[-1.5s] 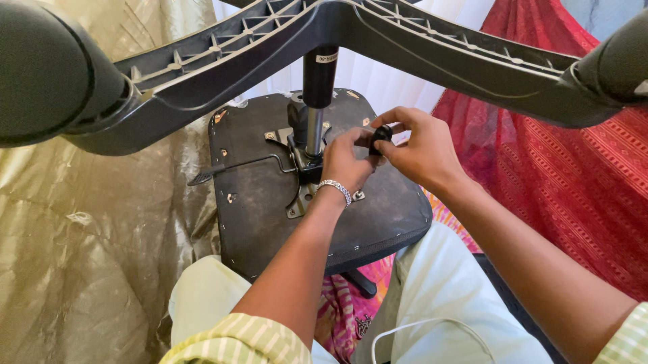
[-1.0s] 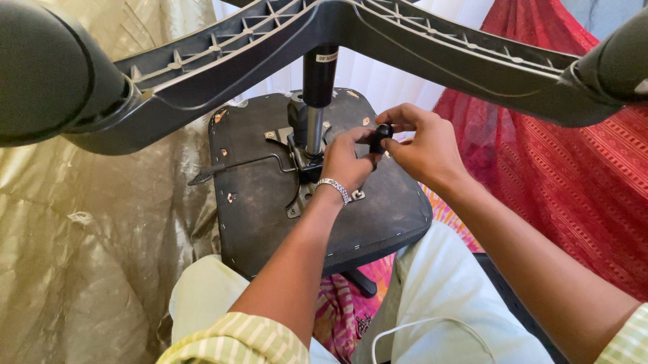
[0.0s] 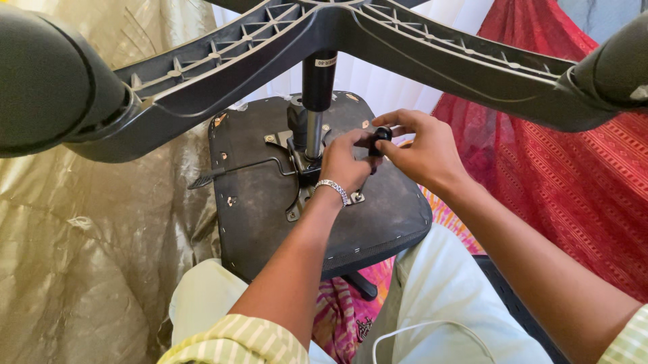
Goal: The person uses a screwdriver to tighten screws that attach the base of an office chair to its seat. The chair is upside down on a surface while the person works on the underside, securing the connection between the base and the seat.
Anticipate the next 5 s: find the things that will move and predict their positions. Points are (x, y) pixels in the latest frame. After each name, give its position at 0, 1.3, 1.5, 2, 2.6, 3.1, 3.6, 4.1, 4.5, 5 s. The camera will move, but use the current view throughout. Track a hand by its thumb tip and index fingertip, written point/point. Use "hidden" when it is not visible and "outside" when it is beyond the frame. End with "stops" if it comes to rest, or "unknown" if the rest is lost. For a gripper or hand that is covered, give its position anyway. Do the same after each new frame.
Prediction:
left hand: (381, 160)/(376, 136) (382, 162)/(377, 139) (382, 159)/(377, 137) (375, 160)/(375, 140) (378, 164)/(371, 146) (377, 168)/(370, 147) (382, 169)/(371, 152) (379, 167)/(377, 144) (385, 172)/(377, 149) (385, 174)/(378, 155)
right hand: (379, 143)/(376, 121) (376, 145)/(383, 121) (382, 142)/(380, 118) (389, 142)/(381, 118) (418, 88)/(386, 107) (431, 78)/(402, 98) (441, 69)/(404, 99) (382, 148)/(390, 122) (382, 154)/(385, 130) (388, 152)/(389, 129)

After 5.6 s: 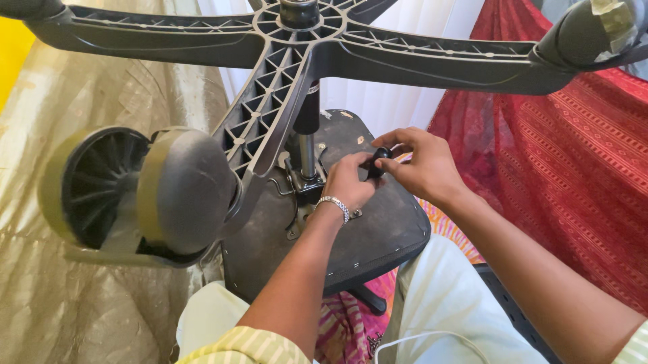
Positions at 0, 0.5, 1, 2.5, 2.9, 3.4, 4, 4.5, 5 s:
black-handled screwdriver: (377, 166) (371, 168) (362, 170) (368, 176) (366, 175) (366, 175) (397, 209) (386, 239) (386, 243)
small metal screw: (357, 213) (357, 213) (357, 213) (357, 213) (357, 213) (357, 213) (346, 208) stops
left hand: (382, 182)/(375, 160) (380, 181)/(371, 156) (374, 187)/(359, 169) (354, 231)/(346, 209) (354, 232)/(346, 209) (353, 231)/(346, 209) (348, 218)/(343, 209) (349, 214)/(343, 206) (347, 212)/(345, 201)
right hand: (380, 164)/(377, 142) (374, 165)/(369, 148) (365, 171)/(367, 150) (369, 165)/(373, 140) (365, 171)/(377, 141) (363, 167)/(367, 147) (399, 176)/(400, 165) (367, 212)/(362, 200) (363, 214)/(362, 199)

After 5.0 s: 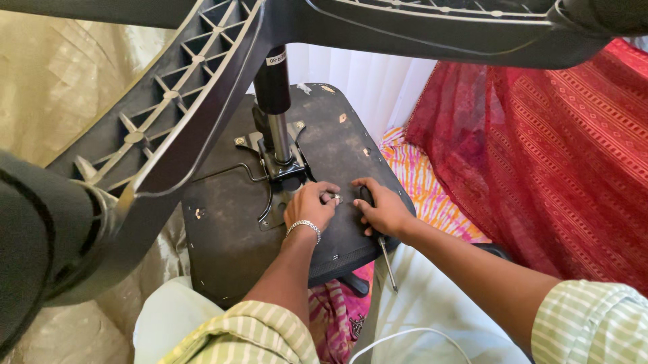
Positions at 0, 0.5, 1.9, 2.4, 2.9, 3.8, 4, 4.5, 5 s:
black-handled screwdriver: (380, 235) (379, 235) (378, 235) (378, 234) (378, 233) (379, 234) (379, 234) (410, 231) (434, 233)
left hand: (337, 201)/(335, 189) (338, 200)/(335, 192) (338, 199)/(332, 191) (337, 197)/(331, 185) (336, 196)/(330, 191) (322, 174)/(329, 172) (319, 185)/(326, 176) (284, 196)/(269, 205) (296, 214)/(261, 196)
right hand: (355, 203)/(354, 185) (354, 204)/(353, 184) (355, 203)/(352, 182) (354, 203)/(351, 182) (354, 202)/(352, 183) (355, 202)/(353, 182) (355, 200)/(352, 181) (371, 198)/(383, 193) (368, 205)/(400, 179)

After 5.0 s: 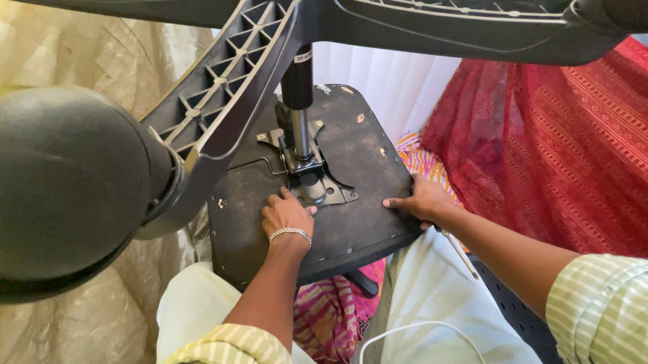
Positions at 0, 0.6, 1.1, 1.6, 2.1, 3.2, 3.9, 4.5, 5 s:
black-handled screwdriver: (447, 236) (454, 255) (443, 263) (427, 279) hidden (454, 248) (466, 239) (459, 250) (457, 230)
left hand: (313, 210)/(280, 191) (308, 213)/(279, 190) (289, 207)/(269, 186) (345, 211)/(294, 192) (336, 211)/(294, 186) (314, 226)/(297, 195) (282, 201)/(279, 195) (272, 195)/(274, 188) (349, 220)/(306, 215)
right hand: (383, 205)/(415, 182) (385, 216)/(423, 223) (375, 227)/(415, 248) (365, 236)/(402, 261) (401, 213)/(404, 202) (376, 246)/(364, 215) (370, 222)/(360, 204) (357, 246)/(371, 215) (358, 233)/(368, 218)

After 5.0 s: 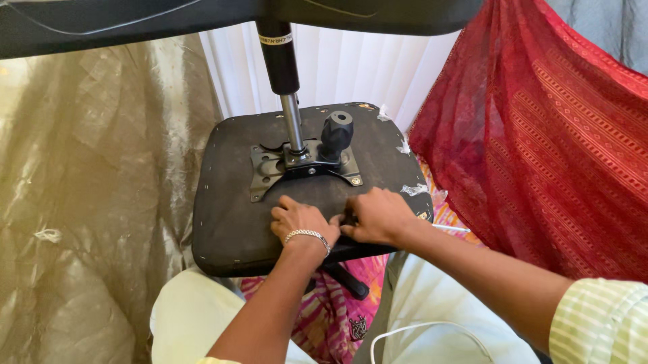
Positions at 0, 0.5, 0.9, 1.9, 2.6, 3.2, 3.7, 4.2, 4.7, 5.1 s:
black-handled screwdriver: (437, 226) hidden hidden (406, 294) (405, 274) (405, 261) (381, 295) (317, 224) (279, 186) (264, 179)
black office chair with wheeled base: (299, 160) (302, 162) (302, 166) (296, 166) (299, 163) (300, 170) (292, 177) (279, 186) stops
left hand: (337, 219)/(296, 216) (348, 227)/(279, 192) (335, 235)/(276, 191) (295, 212)/(274, 193) (323, 221)/(310, 209) (298, 225)/(293, 205) (274, 228)/(267, 216) (249, 220)/(255, 210) (247, 218)/(250, 211) (265, 229)/(264, 221)
right hand: (345, 230)/(354, 217) (371, 214)/(375, 179) (366, 224)/(373, 190) (320, 246)/(340, 236) (367, 204)/(357, 165) (348, 224)/(355, 184) (327, 241)/(343, 205) (294, 186)/(295, 184) (261, 168)/(275, 160) (247, 159)/(259, 151)

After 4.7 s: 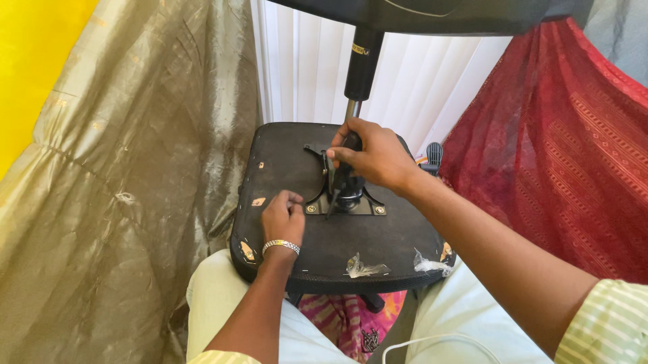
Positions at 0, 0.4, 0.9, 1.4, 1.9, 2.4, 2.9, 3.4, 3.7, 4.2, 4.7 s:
black-handled screwdriver: (342, 172) (327, 165) (327, 168) (323, 167) (323, 167) (326, 168) (327, 173) (319, 170) (322, 170) (319, 175) (313, 180)
left hand: (296, 202)/(298, 196) (309, 215)/(308, 207) stops
right hand: (330, 154)/(341, 149) (317, 146)/(326, 141) (312, 150)/(322, 147) (310, 132)/(312, 129) (314, 142)/(324, 135) (325, 140)/(323, 138) (332, 133)/(335, 143) (314, 127)/(313, 150) (314, 127)/(335, 141) (308, 153)/(331, 157) (288, 169)/(296, 137)

